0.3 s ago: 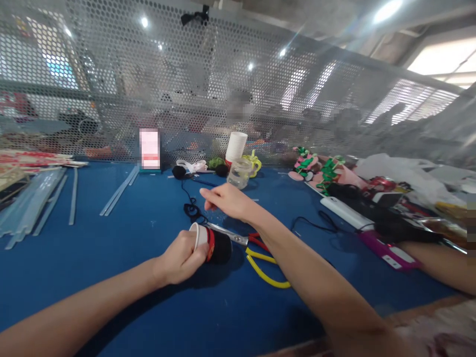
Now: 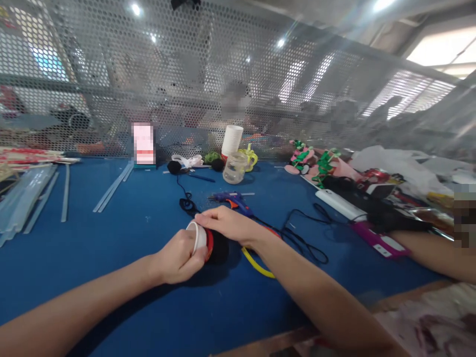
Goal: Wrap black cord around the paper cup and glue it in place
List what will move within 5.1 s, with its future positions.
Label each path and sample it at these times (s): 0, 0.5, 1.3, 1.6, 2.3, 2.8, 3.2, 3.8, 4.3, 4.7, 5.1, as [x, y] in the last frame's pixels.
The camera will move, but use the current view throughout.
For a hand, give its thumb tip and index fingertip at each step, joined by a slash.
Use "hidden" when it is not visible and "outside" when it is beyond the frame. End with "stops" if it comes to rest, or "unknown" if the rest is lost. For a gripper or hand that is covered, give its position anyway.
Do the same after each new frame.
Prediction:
red and white paper cup wrapped in black cord: [208, 243] [207, 240] [213, 250] [214, 249] [217, 251] [217, 252] [216, 251] [195, 222] [199, 225] [194, 222] [193, 219]
black cord: [188, 206] [204, 204] [209, 204] [207, 207] [200, 210] [199, 210] [197, 211] [187, 200] stops
left hand: [206, 247]/[203, 265] [201, 227]/[193, 241] [209, 234]/[198, 251] [210, 237]/[195, 254] [210, 242]/[192, 261] [209, 244]/[192, 265] [208, 240]/[189, 260] [184, 209]/[187, 216] [193, 217]/[195, 234] [195, 201]/[196, 214] [193, 208]/[191, 220]
right hand: [196, 217]/[198, 232] [219, 197]/[219, 202] [222, 195]/[223, 204] [217, 198]/[220, 207] [208, 211]/[213, 219] [204, 219]/[209, 226] [201, 225]/[208, 231] [198, 232]/[196, 207] [203, 227]/[198, 213] [195, 240]/[196, 206] [221, 198]/[222, 195]

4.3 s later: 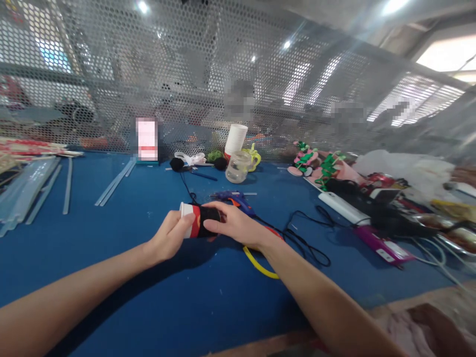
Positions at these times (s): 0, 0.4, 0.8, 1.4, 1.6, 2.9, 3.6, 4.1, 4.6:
red and white paper cup wrapped in black cord: [201, 221] [196, 218] [194, 215] [189, 211] [178, 196] [192, 220] stops
blue hot glue gun: [235, 198] [235, 198] [235, 198] [235, 198] [235, 198] [233, 212] [228, 224] [225, 231] [224, 235]
scissors with red and yellow handles: [253, 253] [253, 253] [253, 253] [244, 235] [246, 235] [280, 242] stops
left hand: [195, 213]/[196, 230] [198, 197]/[198, 210] [195, 204]/[193, 216] [186, 199]/[181, 212] [171, 183]/[169, 195] [189, 206]/[187, 218] stops
right hand: [205, 223]/[200, 209] [196, 236]/[198, 202] [223, 195]/[224, 193] [227, 223]/[230, 214] [232, 235]/[232, 229] [227, 223]/[229, 231] [226, 232]/[228, 239] [226, 237]/[229, 245] [226, 240]/[228, 246]

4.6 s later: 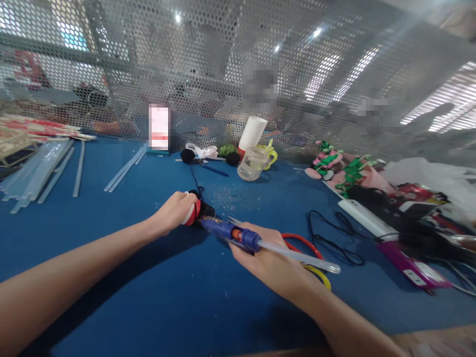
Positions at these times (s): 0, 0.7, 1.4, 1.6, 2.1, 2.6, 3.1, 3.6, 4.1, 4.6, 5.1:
blue hot glue gun: [233, 233] [237, 227] [238, 227] [240, 223] [243, 222] [245, 216] [246, 216] [247, 216] [246, 216] [241, 222] [234, 232]
right hand: [235, 239]/[237, 246] [237, 234]/[242, 242] [238, 234]/[242, 243] [242, 230]/[240, 237] [241, 230]/[245, 241] [242, 227]/[242, 235] [244, 227]/[243, 237] [246, 227]/[243, 236] [243, 226]/[244, 236] [241, 231]/[247, 240] [237, 240]/[239, 245]

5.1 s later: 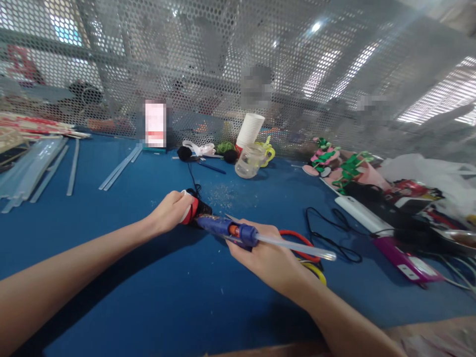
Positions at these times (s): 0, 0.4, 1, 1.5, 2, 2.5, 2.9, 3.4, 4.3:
red and white paper cup wrapped in black cord: [196, 210] [196, 210] [194, 211] [196, 211] [196, 211] [196, 211] [198, 213] [206, 220] [210, 230]
blue hot glue gun: [229, 230] [225, 236] [231, 227] [228, 232] [226, 233] [248, 208] [252, 186] [251, 196] [251, 196]
black cord: [196, 187] [196, 187] [196, 187] [196, 187] [196, 187] [196, 187] [196, 187] [196, 187] [216, 192]
left hand: [194, 197]/[188, 210] [194, 197]/[189, 211] [194, 197]/[187, 212] [193, 197]/[188, 211] [193, 197]/[188, 211] [193, 196]/[185, 212] [196, 200]/[183, 213] [206, 214]/[190, 230] [211, 214]/[195, 229]
right hand: [233, 238]/[234, 243] [233, 241]/[235, 249] [234, 235]/[235, 242] [233, 238]/[233, 244] [232, 239]/[231, 244] [239, 220]/[241, 229] [247, 193]/[247, 200] [231, 191]/[226, 205] [231, 190]/[231, 198]

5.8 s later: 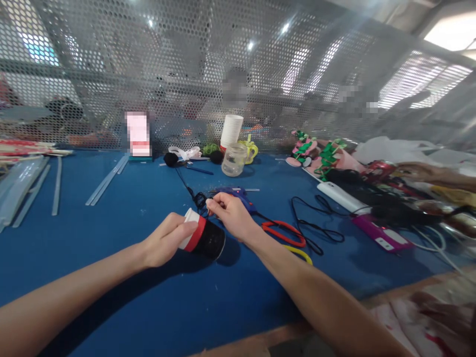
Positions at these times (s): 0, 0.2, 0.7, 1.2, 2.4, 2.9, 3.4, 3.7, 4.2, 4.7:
red and white paper cup wrapped in black cord: [203, 236] [203, 235] [188, 212] [191, 213] [184, 222] [183, 221] [182, 219] [182, 221] [179, 222] [185, 223]
black cord: [200, 199] [200, 200] [184, 196] stops
left hand: [199, 222]/[180, 240] [198, 222]/[181, 241] [179, 196]/[179, 204] [184, 197]/[184, 212] [178, 201]/[181, 211] [179, 202]/[184, 212] [177, 200]/[182, 211] [179, 202]/[182, 212] [178, 201]/[178, 215] [183, 208]/[188, 227]
right hand: [206, 200]/[210, 209] [203, 205]/[208, 215] [198, 213]/[200, 193] [192, 220]/[196, 199] [200, 210]/[199, 218] [195, 221]/[195, 224] [204, 209]/[205, 211] [193, 223]/[192, 221] [195, 230]/[199, 232] [205, 205]/[206, 221]

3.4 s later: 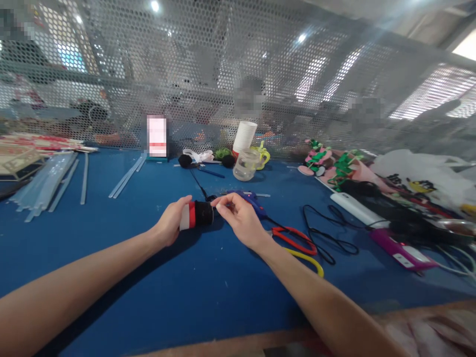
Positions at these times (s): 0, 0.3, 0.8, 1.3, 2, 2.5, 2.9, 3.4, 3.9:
red and white paper cup wrapped in black cord: [196, 214] [197, 216] [194, 217] [201, 217] [208, 231] [205, 229] [209, 238] [216, 248] [210, 245]
black cord: [205, 193] [205, 193] [205, 193] [205, 193] [200, 200] [186, 202] [185, 203] [188, 204] [175, 170]
left hand: [193, 196]/[197, 207] [195, 198]/[197, 208] [194, 197]/[193, 211] [200, 204]/[203, 222] [208, 225]/[193, 242] [211, 214]/[208, 225] [214, 224]/[195, 241] [220, 239]/[205, 256] [219, 238]/[199, 256]
right hand: [218, 206]/[219, 208] [207, 219]/[207, 217] [210, 225]/[213, 227] [219, 203]/[219, 218] [211, 203]/[194, 211] [217, 207]/[197, 203] [229, 211]/[200, 204] [222, 202]/[194, 207] [176, 137]/[168, 155]

